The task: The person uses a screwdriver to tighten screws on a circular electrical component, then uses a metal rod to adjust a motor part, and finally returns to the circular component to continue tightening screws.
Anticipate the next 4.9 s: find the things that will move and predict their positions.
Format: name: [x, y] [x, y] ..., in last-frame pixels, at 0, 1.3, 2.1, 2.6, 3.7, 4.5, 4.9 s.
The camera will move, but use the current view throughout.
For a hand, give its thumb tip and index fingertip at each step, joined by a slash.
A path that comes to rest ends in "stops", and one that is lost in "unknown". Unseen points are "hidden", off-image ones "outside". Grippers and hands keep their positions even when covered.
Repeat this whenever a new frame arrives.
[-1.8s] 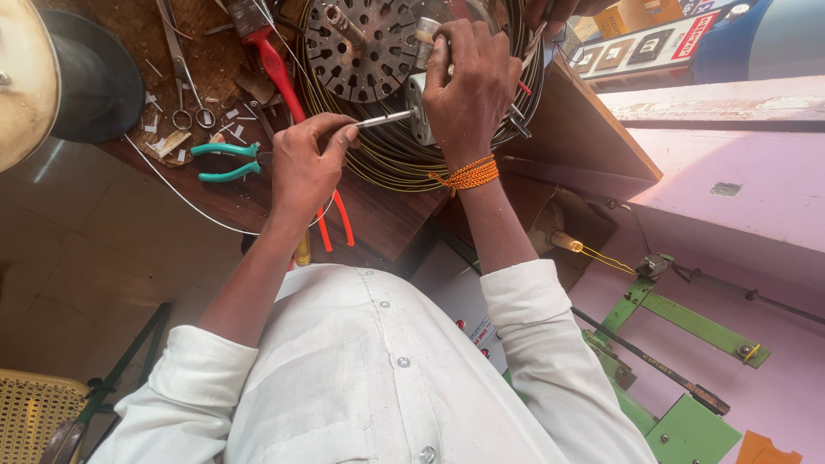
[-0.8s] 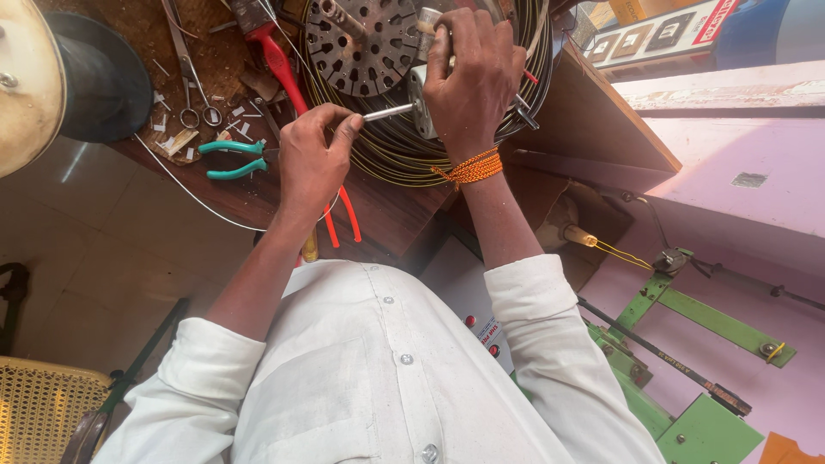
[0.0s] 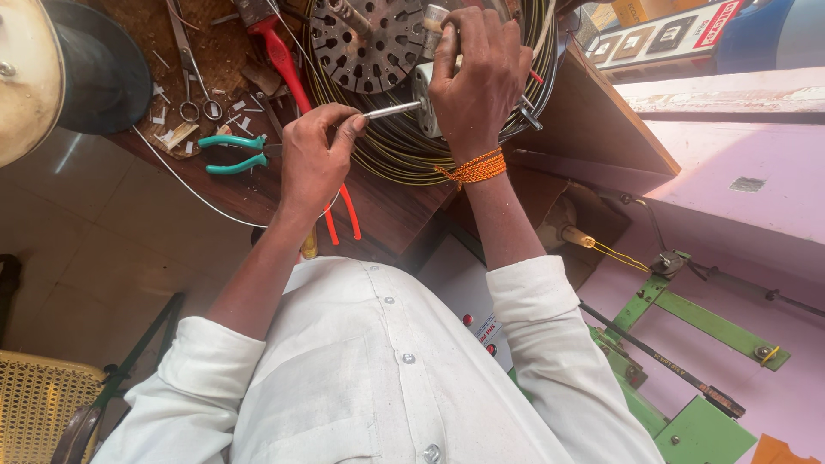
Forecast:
left hand: [362, 116]/[361, 119] [357, 115]/[357, 112] [361, 117]/[356, 109] [353, 112]/[349, 112] [354, 116]/[353, 115] [380, 106]/[367, 106] [393, 116]/[383, 84]

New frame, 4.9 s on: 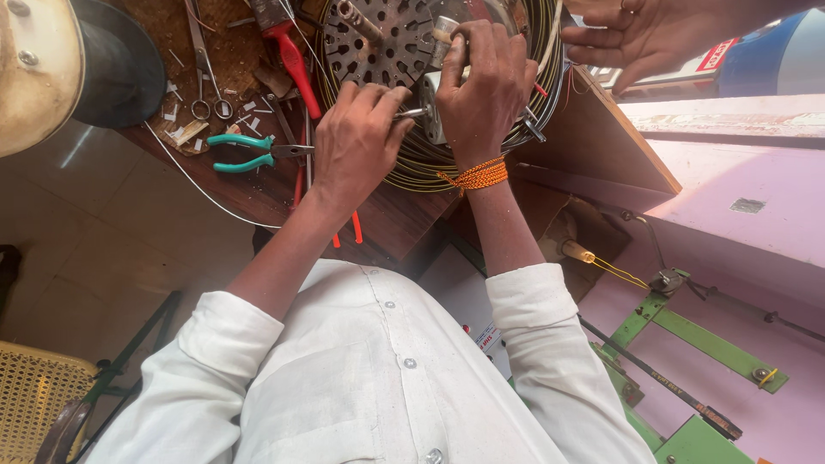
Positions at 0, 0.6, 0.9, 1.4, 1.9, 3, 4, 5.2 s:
left hand: [407, 125]/[401, 94] [414, 112]/[412, 100] [419, 119]/[411, 107] [421, 121]/[413, 112] [421, 119]/[415, 107] [419, 120]/[412, 112] [421, 116]/[416, 107] [386, 119]/[380, 112]

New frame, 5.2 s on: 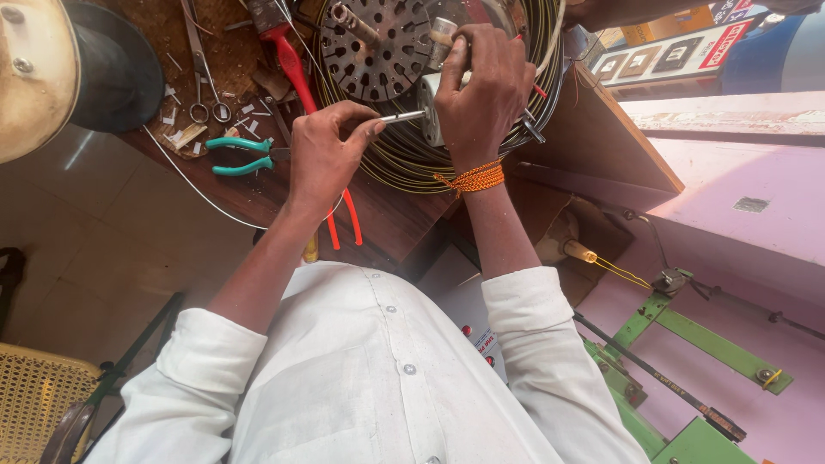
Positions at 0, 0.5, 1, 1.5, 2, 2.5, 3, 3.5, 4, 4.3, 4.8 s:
small grey motor with metal shaft: [438, 110] [439, 109] [436, 108] [439, 104] [441, 104] [442, 105] [443, 104] [448, 103] stops
left hand: [380, 123]/[375, 116] [371, 120]/[370, 121] [372, 119]/[367, 118] [369, 116]/[368, 112] [371, 120]/[364, 118] [371, 121]/[363, 120] [370, 123]/[360, 122] [365, 108]/[357, 128] [360, 120]/[357, 130] [357, 107]/[356, 139] [350, 151]/[346, 150]

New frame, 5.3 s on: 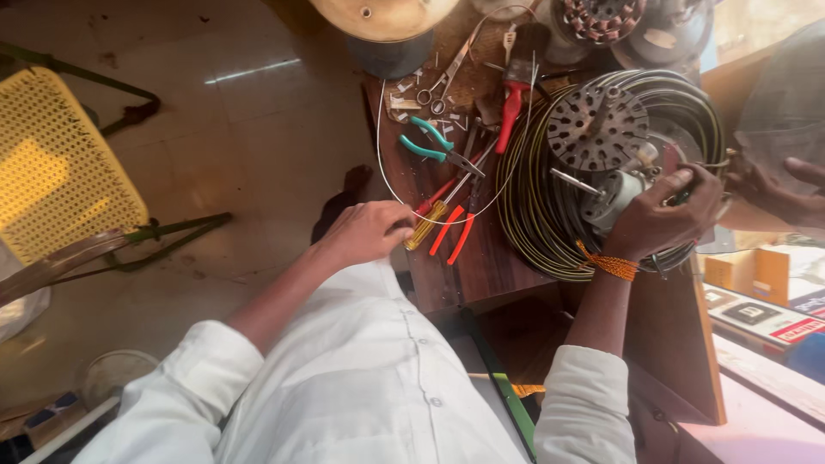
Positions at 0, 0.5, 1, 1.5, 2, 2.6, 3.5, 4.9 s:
green-handled screwdriver: [679, 197] [517, 224] outside outside outside outside outside outside
round cream fan motor housing: [382, 8] [382, 8] [382, 8] [382, 8] outside outside outside outside
small grey motor with metal shaft: [616, 200] [651, 133] [651, 133] [651, 133] [651, 133] [651, 133] [651, 133] hidden
left hand: [416, 234]/[414, 227] [284, 177]/[288, 170] outside outside outside outside outside outside
right hand: [694, 185]/[694, 180] [567, 222]/[566, 207] outside outside outside outside outside outside

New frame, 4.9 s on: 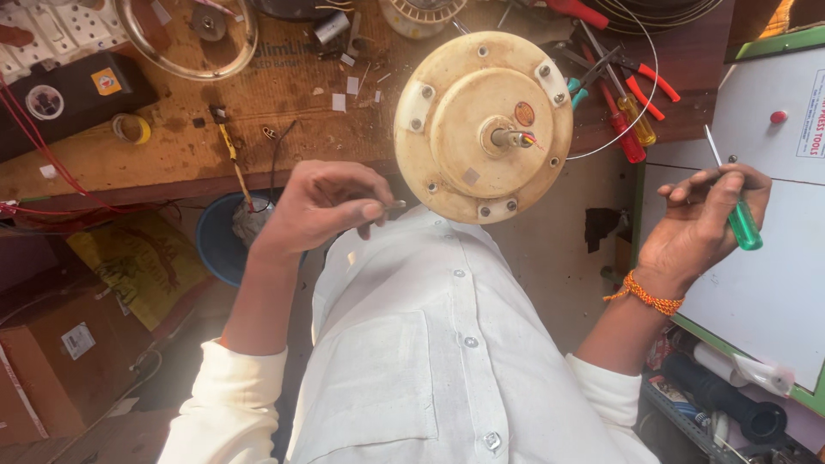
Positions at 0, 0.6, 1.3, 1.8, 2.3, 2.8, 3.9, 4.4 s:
green-handled screwdriver: [734, 204] [742, 189] [727, 181] [716, 176] [705, 168] [690, 206] [653, 315] [641, 309]
round cream fan motor housing: [483, 128] [483, 128] [483, 128] [485, 133] [494, 126] [490, 112] stops
small metal screw: [396, 205] [410, 197] [426, 187] [443, 176] stops
left hand: [372, 203]/[379, 192] [431, 197]/[429, 184] [438, 197]/[427, 180] [443, 205]/[431, 180] [448, 201]/[434, 178] [460, 195]/[442, 167] [360, 60]/[370, 49] [322, 63]/[314, 57]
right hand: [735, 178]/[725, 176] [743, 164]/[729, 164] [723, 151]/[707, 157] [709, 144]/[702, 148] [697, 140]/[693, 141] [686, 192]/[678, 192] [645, 284]/[645, 285] [632, 281]/[632, 283]

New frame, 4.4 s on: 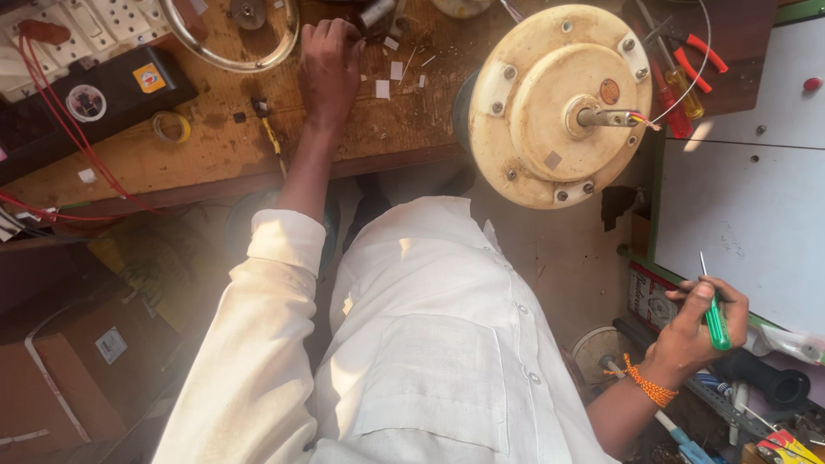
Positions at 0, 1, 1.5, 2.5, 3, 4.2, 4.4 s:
green-handled screwdriver: [713, 312] [751, 317] [571, 238] [613, 244] [616, 237] [714, 3] [717, 19]
small metal screw: hidden hidden [503, 214] [560, 204] [559, 233] outside [647, 1]
left hand: [363, 40]/[355, 34] [377, 71]/[374, 73] [493, 229]/[483, 217] [542, 215]/[550, 191] [548, 238]/[559, 227] [529, 133]/[522, 123] [532, 124]/[524, 114]
right hand: [706, 283]/[701, 283] [753, 313]/[744, 275] [514, 218]/[530, 205] [571, 216]/[579, 208] [566, 246]/[564, 210] outside [660, 10]/outside

